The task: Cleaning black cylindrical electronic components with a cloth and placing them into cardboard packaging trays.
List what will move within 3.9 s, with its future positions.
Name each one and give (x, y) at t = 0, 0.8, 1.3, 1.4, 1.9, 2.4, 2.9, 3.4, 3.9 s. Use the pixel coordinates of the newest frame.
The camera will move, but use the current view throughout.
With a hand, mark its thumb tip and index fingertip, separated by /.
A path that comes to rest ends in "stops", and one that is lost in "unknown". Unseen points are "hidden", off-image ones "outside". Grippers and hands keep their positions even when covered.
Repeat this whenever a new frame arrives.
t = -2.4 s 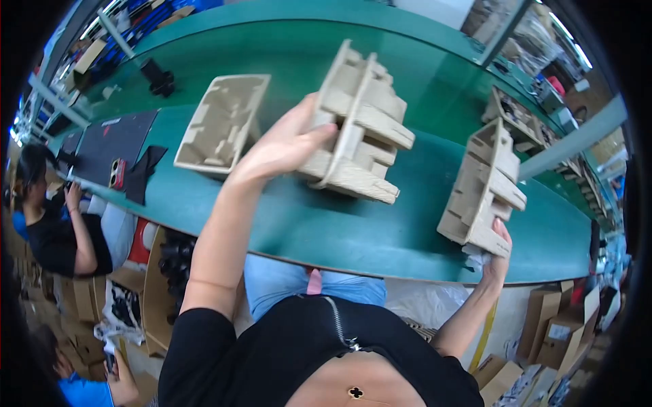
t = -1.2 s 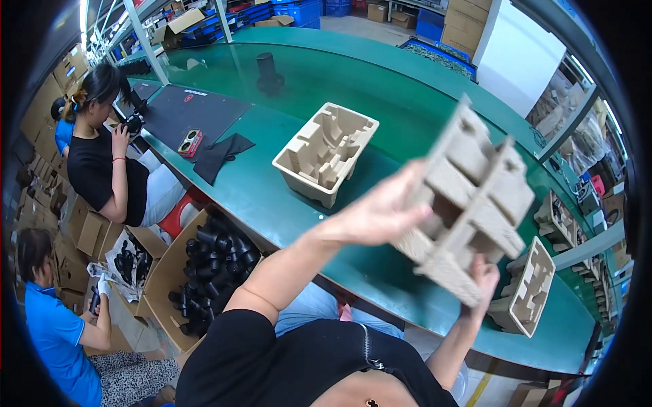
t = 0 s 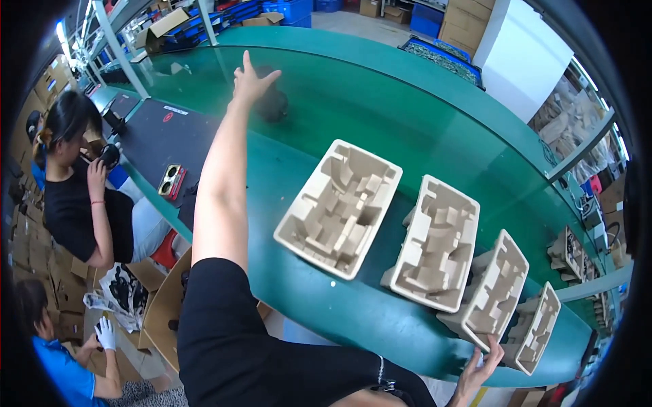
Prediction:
black cylindrical microphone with ring mount: (271, 100) (281, 364) (313, 368) (321, 373) (350, 349) (361, 327) (374, 336) (399, 333) (409, 327)
small white cloth: hidden (307, 393) (347, 394) (356, 393) (398, 388) (367, 372) (404, 377) (419, 370) (417, 363)
left hand: (274, 75)/(248, 56) (285, 374)/(232, 358) (245, 332)/(270, 320) (262, 332)/(295, 323) (282, 322)/(305, 311) (294, 325)/(317, 305) (311, 323)/(333, 301) (342, 333)/(357, 320) (357, 338)/(371, 320)
right hand: (481, 347)/(496, 333) (294, 381)/(282, 355) outside/(343, 367) outside/(363, 366) (365, 379)/(405, 340) (346, 364)/(351, 355) (382, 369)/(415, 335) (396, 354)/(437, 325) (405, 349)/(450, 322)

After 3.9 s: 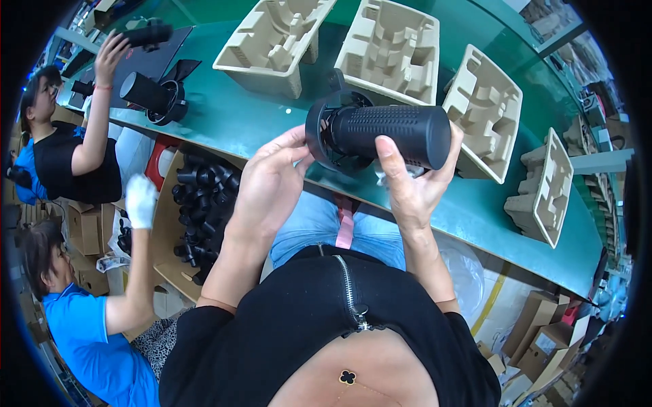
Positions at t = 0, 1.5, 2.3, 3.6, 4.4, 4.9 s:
black cylindrical microphone with ring mount: (374, 133) (385, 139) (358, 150) (313, 164) (339, 171) (337, 183)
black cylindrical microphone with ring mount: (148, 36) (148, 36) (148, 36) (148, 36) (148, 36) outside
small white cloth: (392, 173) (411, 189) hidden (379, 220) hidden hidden
left hand: (306, 146)/(322, 126) (293, 97)/(329, 113) (269, 118)/(305, 110) (236, 117)/(276, 96) (204, 5)/outside outside
right hand: (365, 144)/(423, 114) (391, 166)/(455, 125) (370, 189)/(425, 129) (337, 219)/(360, 153) (358, 226)/(402, 175) (361, 229)/(389, 182)

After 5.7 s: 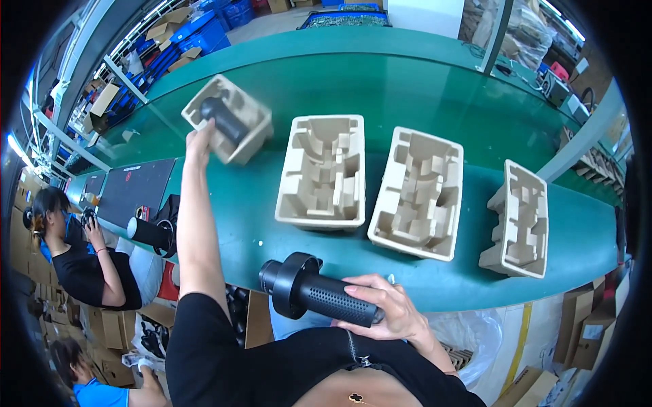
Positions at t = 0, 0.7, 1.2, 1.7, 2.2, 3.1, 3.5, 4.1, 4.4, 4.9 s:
beige molded pulp tray: (228, 119) (288, 130) stops
black cylindrical microphone with ring mount: (318, 292) (314, 270) (275, 295) (282, 276) (278, 284) (270, 287) (273, 282) (282, 273) (274, 268) (268, 262)
black cylindrical microphone with ring mount: (223, 119) hidden hidden hidden hidden (274, 128) stops
small white cloth: hidden hidden (315, 319) (320, 303) (320, 314) (324, 319) (329, 322) (335, 326) (321, 319) (309, 315)
left hand: (217, 122)/(218, 125) (234, 119)/(251, 113) (218, 271)/(248, 262) (231, 267)/(257, 257) (221, 262)/(248, 241) (214, 259)/(239, 236) (205, 259)/(233, 233) (214, 264)/(236, 228) (216, 251)/(236, 226) (218, 231)/(243, 225)
right hand: (343, 324)/(350, 287) (339, 312)/(347, 272) (287, 324)/(276, 283) (284, 307)/(300, 240) (295, 311)/(290, 266) (310, 318)/(287, 286) (318, 303)/(303, 273) (334, 280)/(312, 280) (308, 296)/(317, 260) (292, 291)/(303, 251)

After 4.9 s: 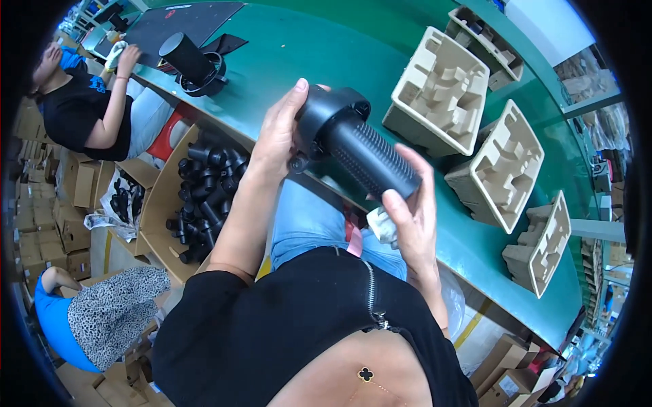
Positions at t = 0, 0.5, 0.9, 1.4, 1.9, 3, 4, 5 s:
black cylindrical microphone with ring mount: (352, 142) (347, 149) (352, 139) (353, 108) (361, 114) (376, 125) (318, 159) (346, 138)
small white cloth: (383, 225) (401, 204) (398, 202) (399, 184) (357, 193) (379, 202) (429, 202) (403, 206)
left hand: (301, 81)/(326, 91) (287, 94)/(314, 106) (289, 97)/(322, 91) (286, 110)/(316, 102) (298, 116)/(319, 103) (314, 132)/(325, 104) (254, 100)/(304, 85) (271, 115)/(300, 105)
right hand: (384, 188)/(402, 150) (360, 185)/(399, 144) (390, 164)/(410, 153) (409, 143)/(411, 137) (349, 156)/(343, 149) (386, 170)/(398, 142) (372, 225)/(336, 218) (393, 172)/(412, 126)

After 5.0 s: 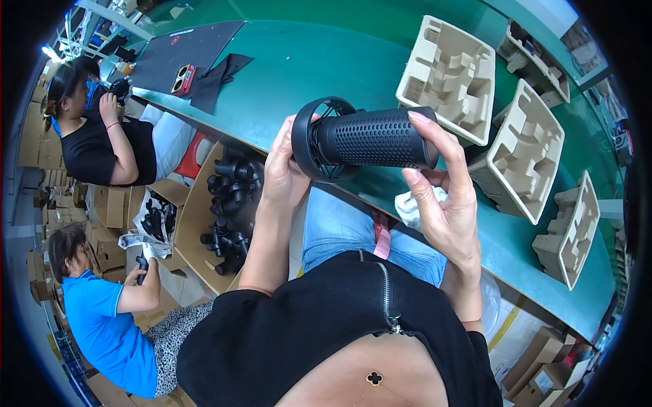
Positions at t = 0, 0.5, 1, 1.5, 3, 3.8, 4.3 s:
beige molded pulp tray: (448, 79) (448, 79) (448, 79) (432, 77) (543, 71) (581, 109) (581, 109)
black cylindrical microphone with ring mount: (362, 139) (365, 153) (361, 128) (430, 39) (548, 63) hidden hidden
small white cloth: (416, 207) (416, 210) (446, 198) (506, 140) (551, 267) (460, 239) (438, 250)
left hand: (282, 128)/(309, 114) (294, 141)/(314, 111) (277, 92)/(302, 58) (409, 53)/(399, 49) (520, 63)/(510, 62) (275, 221)/(261, 218) (265, 222)/(248, 218)
right hand: (403, 172)/(414, 123) (392, 186)/(421, 125) (389, 179)/(447, 135) (443, 61)/(490, 64) (573, 242)/(568, 235) (479, 228)/(480, 218) (449, 220)/(448, 212)

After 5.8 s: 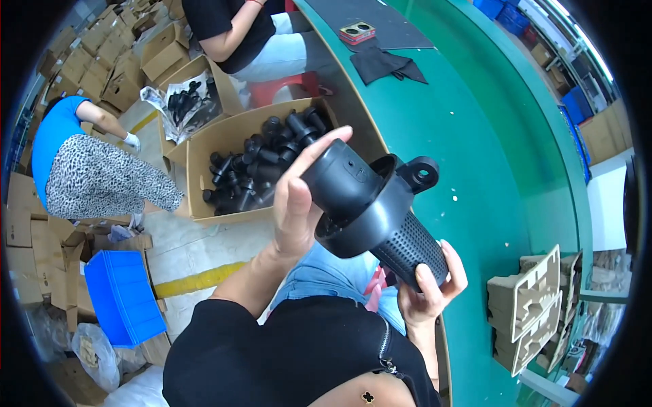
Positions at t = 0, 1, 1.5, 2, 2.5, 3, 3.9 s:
black cylindrical microphone with ring mount: (375, 216) (380, 198) (405, 223) (379, 188) (381, 195) (389, 188) (415, 178)
small white cloth: hidden hidden hidden (481, 202) (442, 199) (426, 210) (437, 221)
left hand: (278, 180)/(342, 137) (314, 108)/(386, 98) (413, 286)/(436, 228) (375, 213)/(406, 189) (363, 219)/(413, 193) (384, 201)/(419, 186) (424, 195)/(430, 185)
right hand: (397, 265)/(422, 268) (374, 266)/(405, 245) (392, 273)/(442, 255) (510, 195)/(507, 177) (437, 191)/(448, 185) (432, 204)/(439, 208) (461, 216)/(458, 218)

